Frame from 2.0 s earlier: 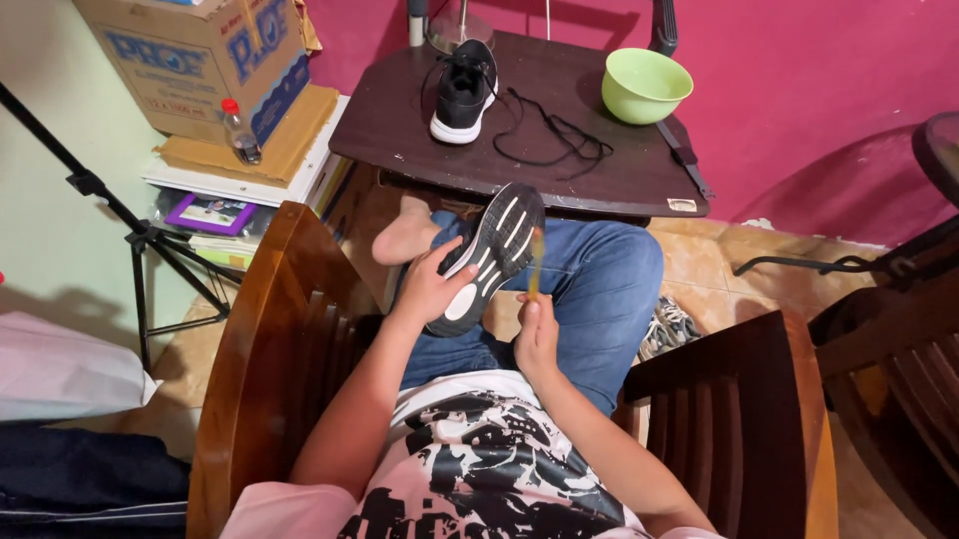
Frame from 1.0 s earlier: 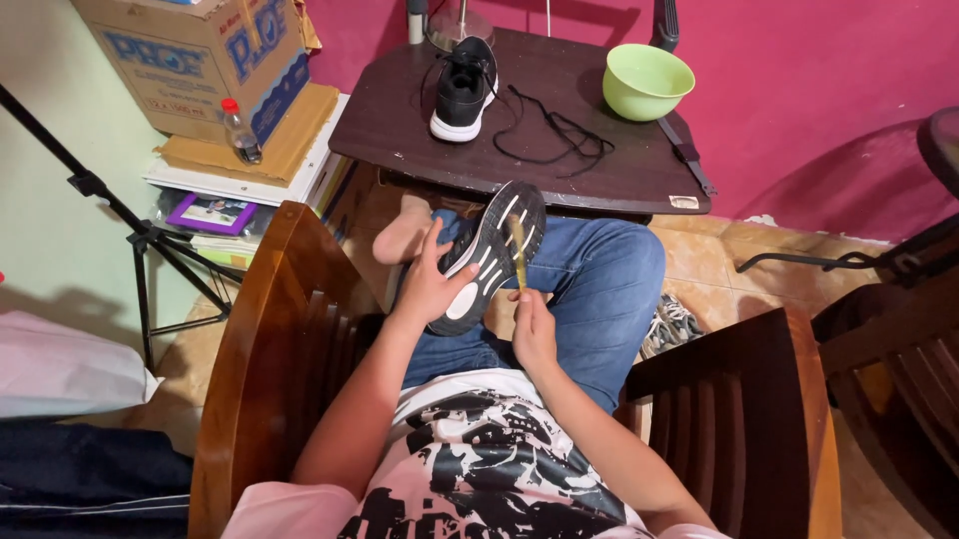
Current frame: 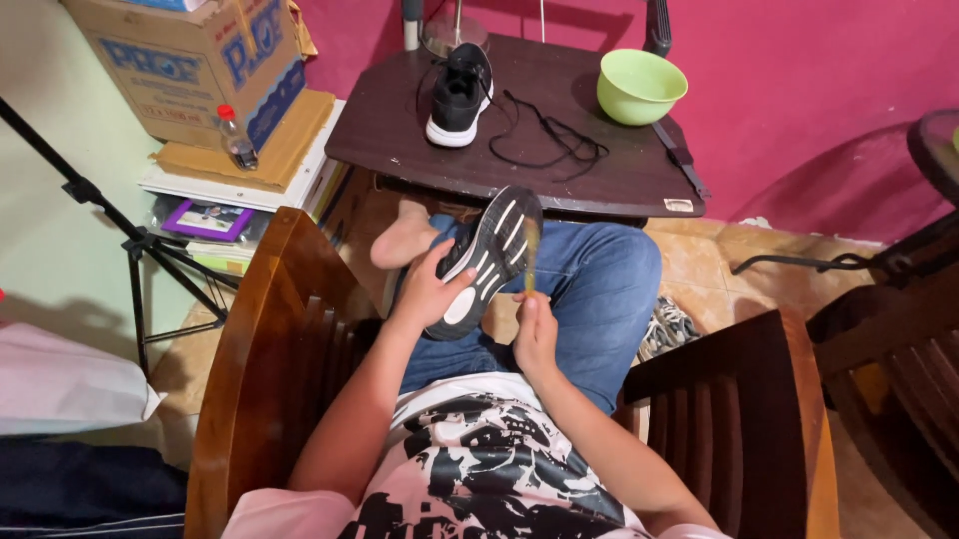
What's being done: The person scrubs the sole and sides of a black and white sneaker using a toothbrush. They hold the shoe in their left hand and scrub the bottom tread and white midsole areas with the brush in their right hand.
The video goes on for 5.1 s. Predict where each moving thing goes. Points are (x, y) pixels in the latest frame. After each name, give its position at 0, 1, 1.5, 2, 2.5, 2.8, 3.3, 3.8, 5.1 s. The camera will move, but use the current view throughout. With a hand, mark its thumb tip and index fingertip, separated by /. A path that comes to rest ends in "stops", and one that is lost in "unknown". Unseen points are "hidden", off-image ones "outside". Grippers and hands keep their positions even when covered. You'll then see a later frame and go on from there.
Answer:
black and white sneaker: (484, 260) (485, 264) (484, 266) (484, 269) (484, 265) (485, 267) (483, 265) (477, 259) (522, 280)
yellow toothbrush: (530, 260) (604, 256) (559, 259) (515, 264) (602, 234) (517, 263) (561, 244) (538, 222) (588, 251)
left hand: (476, 275)/(451, 244) (476, 276)/(461, 245) (477, 276)/(431, 233) (478, 278)/(459, 247) (476, 277)/(458, 248) (479, 279)/(459, 248) (475, 277)/(458, 247) (475, 296)/(439, 257) (490, 350)/(474, 252)
right hand: (537, 297)/(515, 296) (595, 290)/(562, 288) (558, 294)/(530, 302) (520, 298)/(507, 322) (587, 280)/(562, 286) (516, 301)/(504, 318) (553, 288)/(529, 293) (548, 267)/(529, 278) (631, 299)/(620, 274)

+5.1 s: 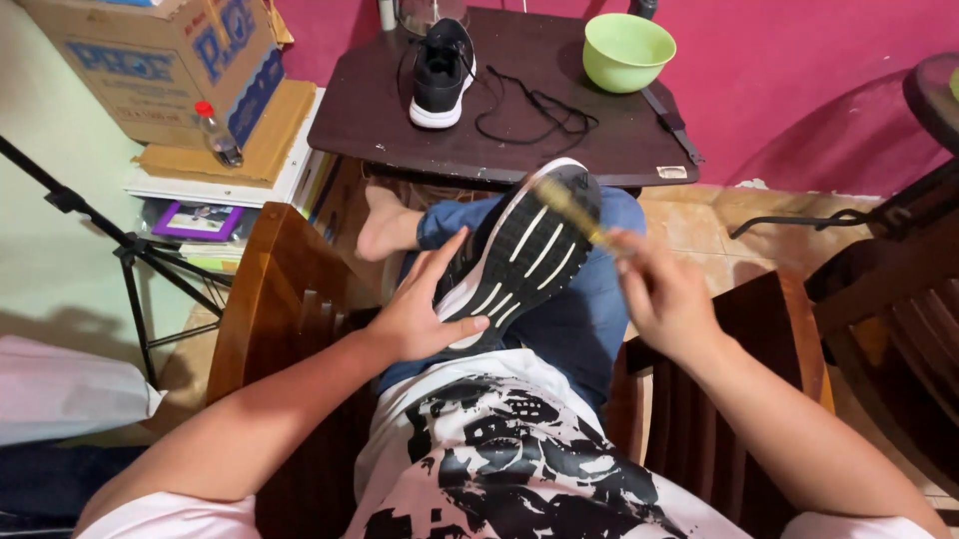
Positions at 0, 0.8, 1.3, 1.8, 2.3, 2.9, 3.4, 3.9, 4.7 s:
black and white sneaker: (515, 255) (508, 242) (500, 242) (513, 249) (518, 255) (512, 248) (516, 253) (514, 250) (491, 234)
yellow toothbrush: (581, 220) (590, 200) (577, 217) (561, 227) (555, 233) (564, 214) (598, 191) (551, 232) (556, 259)
left hand: (486, 328)/(464, 229) (491, 314)/(460, 218) (484, 308)/(453, 222) (480, 320)/(455, 228) (485, 326)/(461, 233) (483, 315)/(456, 229) (486, 318)/(460, 229) (484, 317)/(456, 228) (475, 299)/(445, 225)
right hand: (627, 267)/(614, 241) (636, 248)/(621, 220) (630, 259)/(619, 233) (622, 269)/(609, 248) (609, 275)/(597, 251) (614, 265)/(600, 241) (640, 243)/(626, 215) (608, 271)/(592, 248) (610, 268)/(593, 256)

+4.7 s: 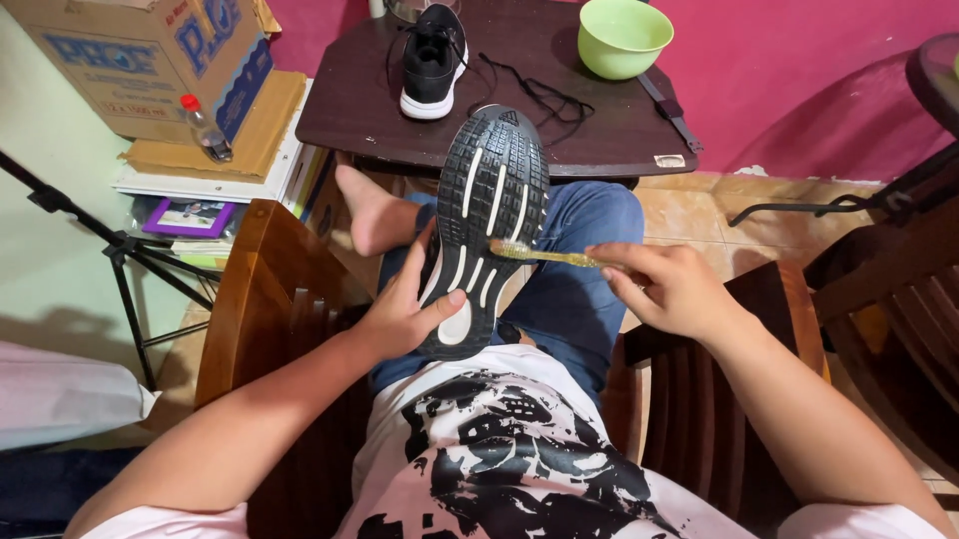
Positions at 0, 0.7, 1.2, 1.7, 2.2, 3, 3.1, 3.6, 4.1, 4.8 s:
black and white sneaker: (482, 232) (491, 239) (499, 252) (493, 247) (486, 233) (505, 262) (504, 265) (494, 251) (490, 246) (474, 228)
yellow toothbrush: (550, 256) (559, 227) (579, 211) (617, 184) (575, 216) (589, 200) (549, 238) (571, 207) (558, 224) (537, 264)
left hand: (467, 299)/(436, 223) (472, 307)/(440, 225) (473, 314)/(448, 228) (480, 304)/(451, 233) (473, 296)/(437, 223) (476, 321)/(452, 239) (477, 322)/(453, 241) (475, 308)/(447, 232) (473, 298)/(439, 236) (467, 283)/(426, 224)
right hand: (605, 265)/(588, 253) (613, 260)/(598, 240) (634, 248)/(620, 225) (653, 230)/(638, 220) (627, 250)/(617, 236) (632, 241)/(623, 227) (605, 269)/(598, 255) (626, 245)/(618, 234) (614, 259)/(605, 244) (593, 280)/(581, 268)

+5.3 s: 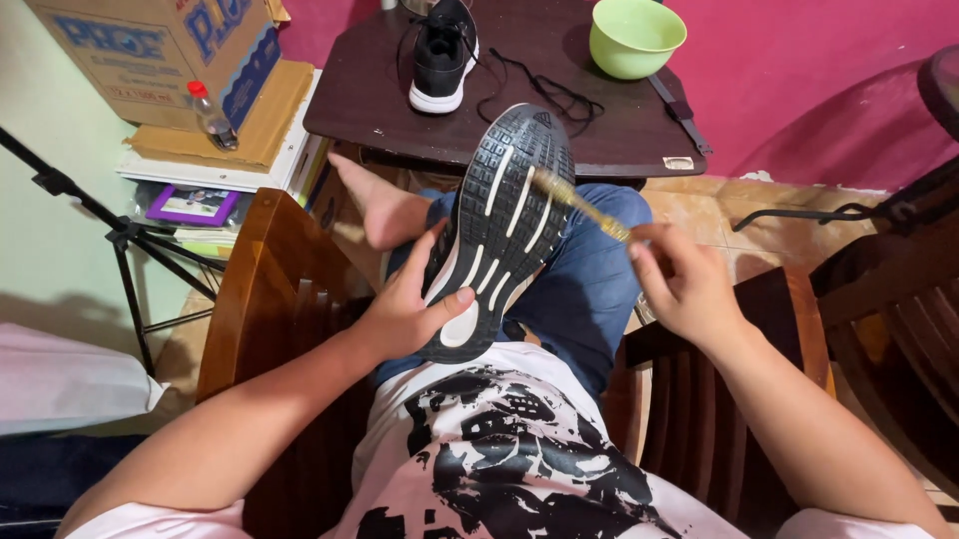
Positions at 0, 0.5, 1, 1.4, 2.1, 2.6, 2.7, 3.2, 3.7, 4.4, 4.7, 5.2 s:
black and white sneaker: (496, 234) (510, 252) (505, 246) (492, 237) (479, 230) (480, 224) (475, 219) (483, 222) (501, 239) (509, 260) (499, 249) (495, 248)
yellow toothbrush: (584, 208) (561, 243) (576, 222) (563, 233) (556, 239) (563, 234) (564, 242) (589, 207) (592, 209) (572, 216) (565, 225) (562, 233)
left hand: (479, 294)/(443, 223) (478, 313)/(455, 229) (483, 303)/(452, 227) (477, 287)/(439, 229) (470, 278)/(422, 230) (471, 277)/(420, 227) (464, 271)/(412, 225) (480, 276)/(427, 218) (480, 302)/(444, 224) (484, 316)/(457, 235) (479, 301)/(448, 234) (477, 294)/(445, 235)
right hand: (637, 251)/(626, 238) (614, 267)/(608, 257) (625, 257)/(623, 252) (618, 270)/(610, 257) (618, 273)/(608, 257) (621, 266)/(616, 259) (622, 271)/(635, 281) (645, 248)/(637, 236) (646, 247)/(635, 234) (626, 257)/(615, 241) (621, 260)/(612, 247) (621, 264)/(613, 251)

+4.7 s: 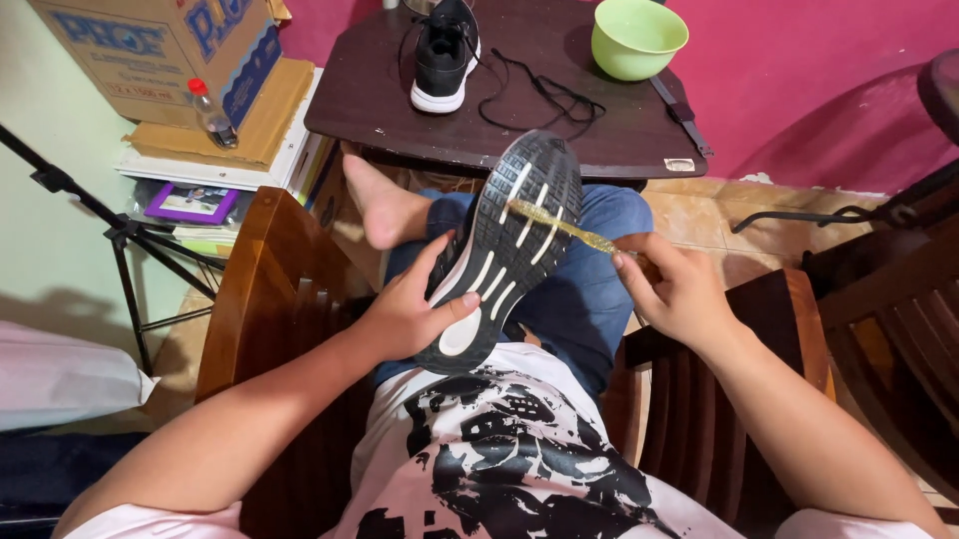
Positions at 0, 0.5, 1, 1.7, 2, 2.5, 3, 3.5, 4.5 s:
black and white sneaker: (501, 250) (497, 249) (480, 226) (477, 221) (507, 245) (508, 250) (515, 257) (501, 238) (494, 230)
yellow toothbrush: (566, 226) (564, 234) (554, 260) (568, 230) (554, 260) (603, 193) (549, 257) (543, 263) (574, 221)
left hand: (480, 302)/(449, 234) (478, 295)/(446, 235) (474, 273)/(435, 223) (470, 279)/(433, 221) (482, 305)/(453, 230) (479, 308)/(453, 230) (480, 319)/(459, 230) (476, 294)/(445, 225) (485, 297)/(439, 225)
right hand: (623, 261)/(613, 248) (623, 265)/(615, 252) (609, 277)/(601, 270) (622, 261)/(612, 246) (606, 273)/(599, 261) (645, 239)/(635, 228) (602, 282)/(594, 262) (600, 282)/(589, 264) (620, 258)/(609, 246)

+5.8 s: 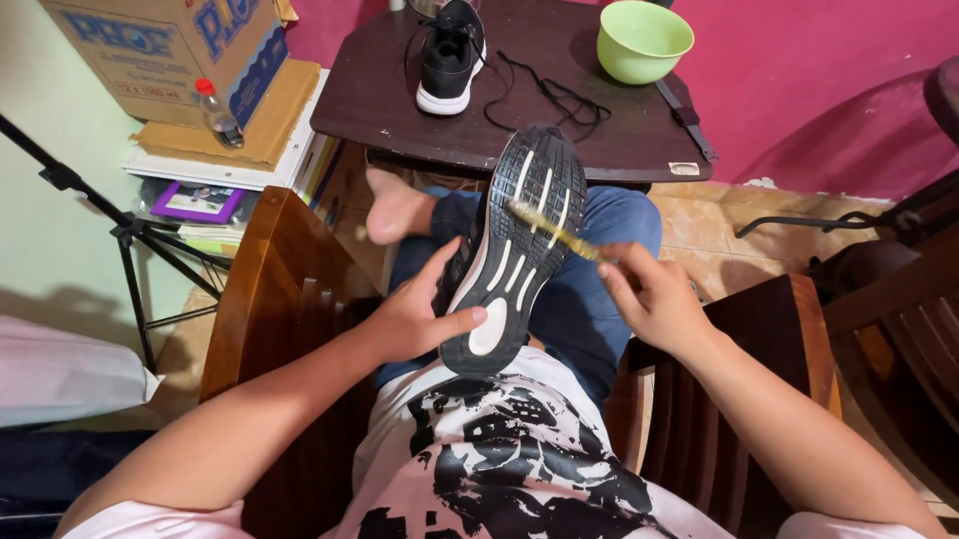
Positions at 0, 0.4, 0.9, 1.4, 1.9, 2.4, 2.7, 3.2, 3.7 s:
black and white sneaker: (514, 249) (515, 252) (512, 249) (502, 230) (487, 211) (487, 210) (496, 216) (497, 216) (500, 227)
yellow toothbrush: (557, 232) (560, 233) (543, 270) (534, 281) (566, 239) (552, 265) (547, 269) (586, 217) (584, 221)
left hand: (491, 321)/(462, 239) (487, 309)/(461, 239) (484, 304)/(458, 237) (478, 286)/(446, 224) (465, 267)/(431, 215) (461, 272)/(429, 219) (466, 276)/(438, 215) (461, 274)/(436, 214) (473, 279)/(451, 218)
right hand: (610, 272)/(599, 257) (613, 271)/(602, 255) (597, 292)/(585, 283) (590, 296)/(578, 285) (622, 274)/(610, 255) (606, 287)/(595, 275) (604, 289)/(592, 277) (635, 257)/(623, 238) (631, 260)/(617, 244)

